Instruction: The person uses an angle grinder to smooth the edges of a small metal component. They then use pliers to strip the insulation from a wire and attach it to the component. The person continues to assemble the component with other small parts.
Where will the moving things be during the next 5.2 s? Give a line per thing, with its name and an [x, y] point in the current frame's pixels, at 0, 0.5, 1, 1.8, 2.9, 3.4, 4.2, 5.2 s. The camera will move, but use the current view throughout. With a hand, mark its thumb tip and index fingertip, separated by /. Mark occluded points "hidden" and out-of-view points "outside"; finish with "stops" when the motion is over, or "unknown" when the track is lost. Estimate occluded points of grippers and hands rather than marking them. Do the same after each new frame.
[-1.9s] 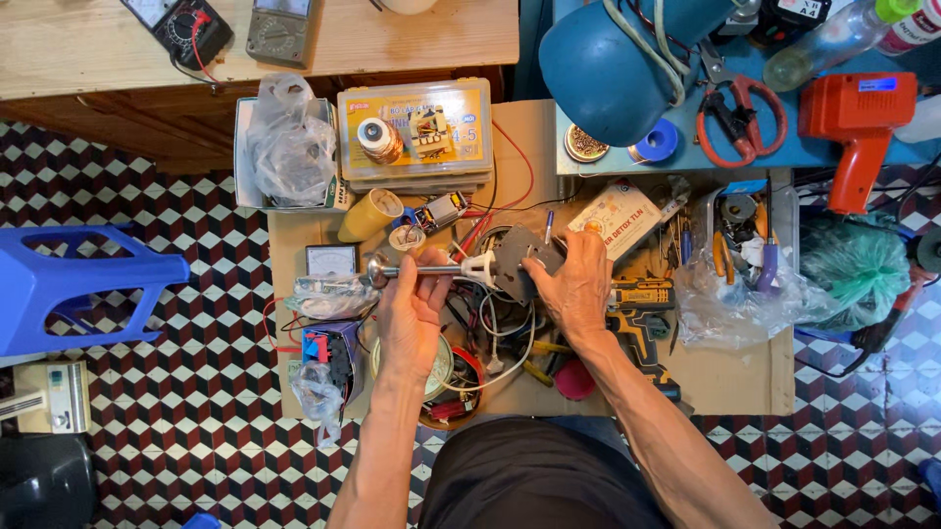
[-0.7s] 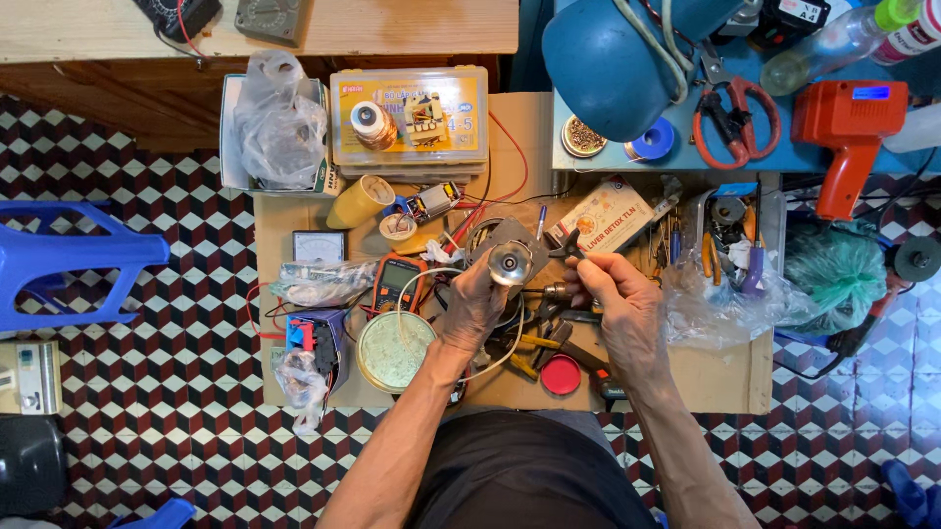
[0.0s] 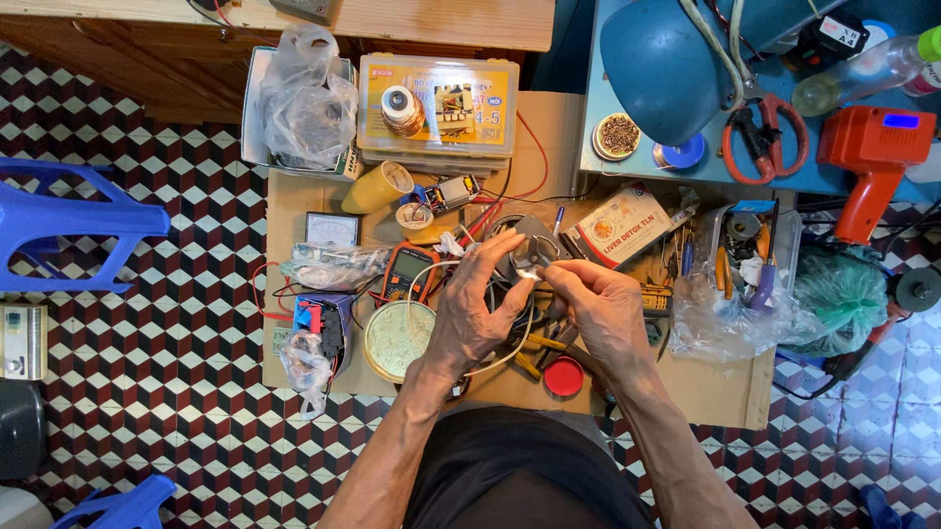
left hand: [526, 281]/[513, 237] [527, 279]/[521, 252] [526, 276]/[521, 257] [527, 270]/[519, 250] [525, 274]/[516, 256] [526, 281]/[516, 262] [522, 290]/[511, 274] [532, 277]/[523, 261]
right hand: [555, 272]/[542, 273] [559, 275]/[545, 277] [561, 273]/[545, 280] [565, 274]/[551, 277] [562, 273]/[555, 273] [561, 279]/[549, 278] [565, 291]/[556, 281] [580, 279]/[570, 265]

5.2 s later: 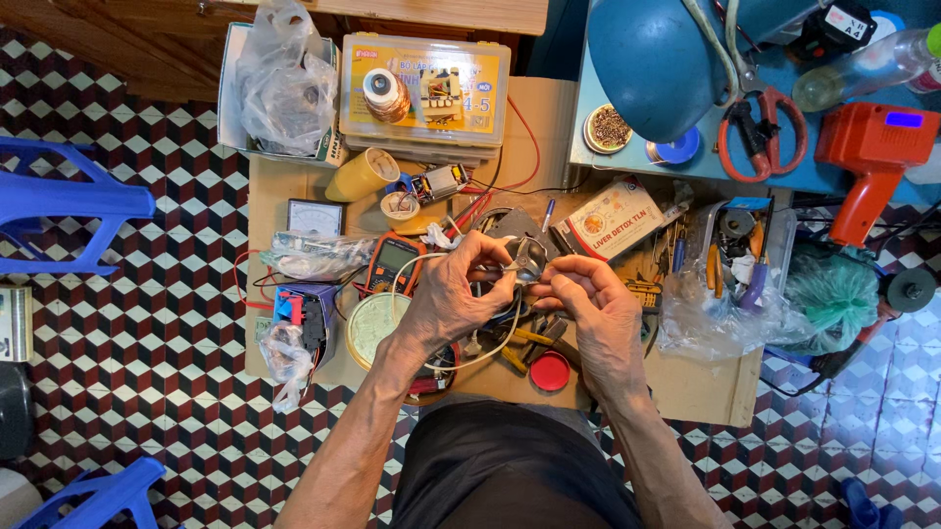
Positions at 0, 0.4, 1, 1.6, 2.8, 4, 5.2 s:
left hand: [514, 276]/[505, 258] [517, 274]/[506, 254] [516, 277]/[503, 259] [517, 279]/[506, 255] [513, 276]/[503, 258] [488, 285]/[495, 255] [519, 263]/[525, 235]
right hand: [564, 278]/[555, 264] [562, 276]/[554, 261] [558, 275]/[549, 258] [538, 279]/[541, 243] [526, 260]/[528, 249] [521, 268]/[528, 263] [542, 258]/[544, 263]

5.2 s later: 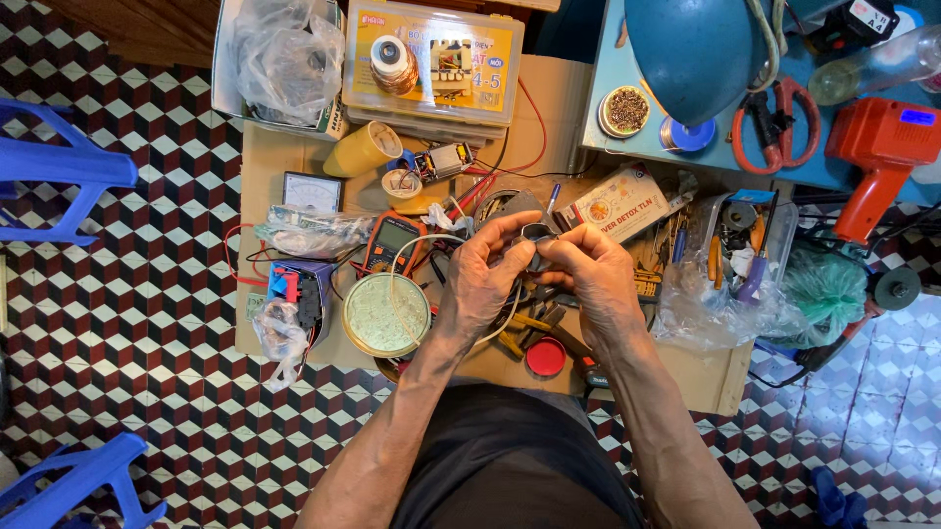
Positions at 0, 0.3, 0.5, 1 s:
left hand: [528, 247]/[534, 218] [516, 256]/[524, 212] [522, 277]/[521, 222] [510, 262]/[517, 219]
right hand: [551, 242]/[553, 248] [553, 242]/[555, 252] [553, 243]/[552, 254] [545, 246]/[538, 260]

